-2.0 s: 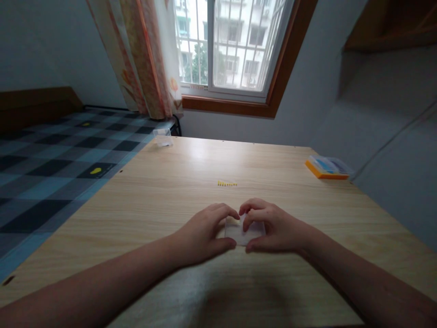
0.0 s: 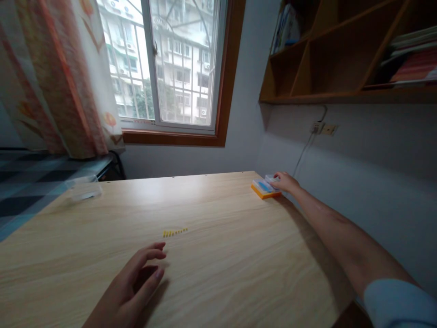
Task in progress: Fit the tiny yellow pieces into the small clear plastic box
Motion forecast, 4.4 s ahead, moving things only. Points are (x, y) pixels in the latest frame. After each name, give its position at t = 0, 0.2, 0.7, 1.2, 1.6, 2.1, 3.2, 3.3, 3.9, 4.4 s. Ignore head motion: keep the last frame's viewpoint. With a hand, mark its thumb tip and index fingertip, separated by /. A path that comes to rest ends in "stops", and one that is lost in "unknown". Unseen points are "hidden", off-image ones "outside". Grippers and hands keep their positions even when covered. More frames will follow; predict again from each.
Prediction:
small clear plastic box with open hinged lid: (85, 189) (85, 189) (85, 189) (85, 189) (85, 189) (85, 193) (157, 218) (184, 238) (197, 291) (189, 284)
left hand: (161, 269)/(164, 261) (162, 270)/(164, 263) (164, 276)/(168, 273) (126, 248)/(119, 232) (111, 230)/(102, 217) (93, 206)/(81, 197) (153, 234)/(155, 233) (176, 253)/(177, 254) (188, 324)/(194, 327) (185, 323)/(189, 324)
right hand: (271, 180)/(276, 178) (270, 183)/(275, 177) (271, 186)/(275, 174) (219, 277)/(208, 246) (194, 293)/(175, 271) (189, 301)/(169, 278) (214, 247)/(200, 246) (218, 249)/(204, 249) (210, 276)/(199, 271) (211, 298)/(197, 295)

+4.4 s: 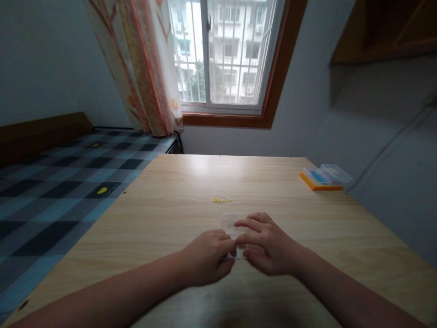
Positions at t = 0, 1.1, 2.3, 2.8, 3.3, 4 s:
tiny yellow piece: (214, 200) (214, 200) (211, 204) (219, 213) (223, 224) (229, 245)
left hand: (228, 261)/(231, 263) (207, 200)/(212, 194) (211, 208)/(213, 205) (217, 216)/(219, 215) (228, 247)/(230, 245) (234, 259)/(238, 229)
right hand: (248, 253)/(238, 247) (242, 260)/(240, 259) (242, 262)/(240, 260) (243, 263)/(240, 259) (243, 261)/(241, 261) (243, 260)/(244, 263)

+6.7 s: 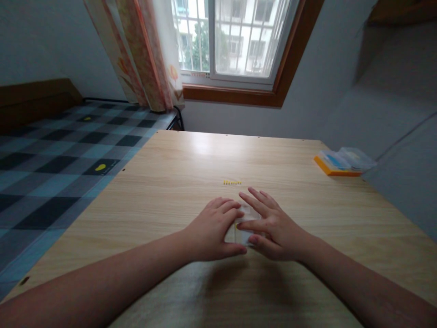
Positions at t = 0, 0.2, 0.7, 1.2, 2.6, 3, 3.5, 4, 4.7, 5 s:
tiny yellow piece: (225, 182) (225, 182) (225, 182) (222, 182) (245, 232) (239, 225) stops
right hand: (247, 241)/(237, 228) (254, 235)/(244, 228) (243, 187)/(240, 185) (223, 183)/(221, 182) (256, 234)/(244, 236) (246, 228)/(238, 228) stops

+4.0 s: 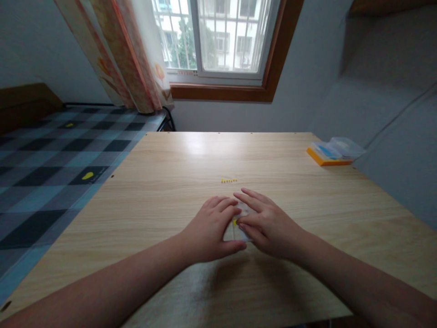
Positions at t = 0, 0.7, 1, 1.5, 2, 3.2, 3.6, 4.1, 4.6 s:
right hand: (243, 224)/(238, 225) (243, 226)/(239, 228) (243, 225)/(238, 226) (243, 227)/(237, 228) (243, 225)/(236, 225) (244, 232)/(236, 231) (247, 229)/(236, 228) (246, 227)/(237, 225) (245, 236)/(238, 235)

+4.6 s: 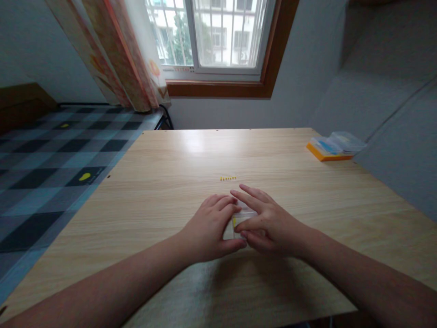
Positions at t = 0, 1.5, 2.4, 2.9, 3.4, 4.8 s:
right hand: (245, 234)/(238, 233) (247, 224)/(237, 223) (248, 224)/(238, 223) (246, 225)/(237, 224) (246, 224)/(237, 223) (237, 183)/(232, 182)

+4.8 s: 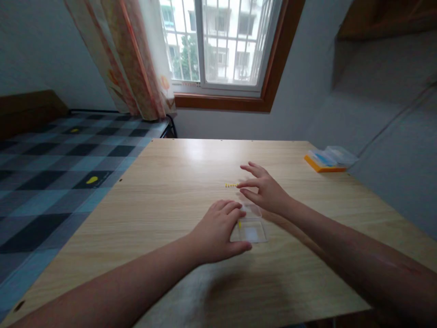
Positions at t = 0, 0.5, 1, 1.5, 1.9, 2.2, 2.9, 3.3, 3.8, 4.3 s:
tiny yellow piece: (227, 186) (225, 185) (250, 215) (244, 226) stops
right hand: (242, 189)/(237, 189) (227, 186)/(225, 186) (253, 215)/(248, 215) (251, 231)/(249, 233) stops

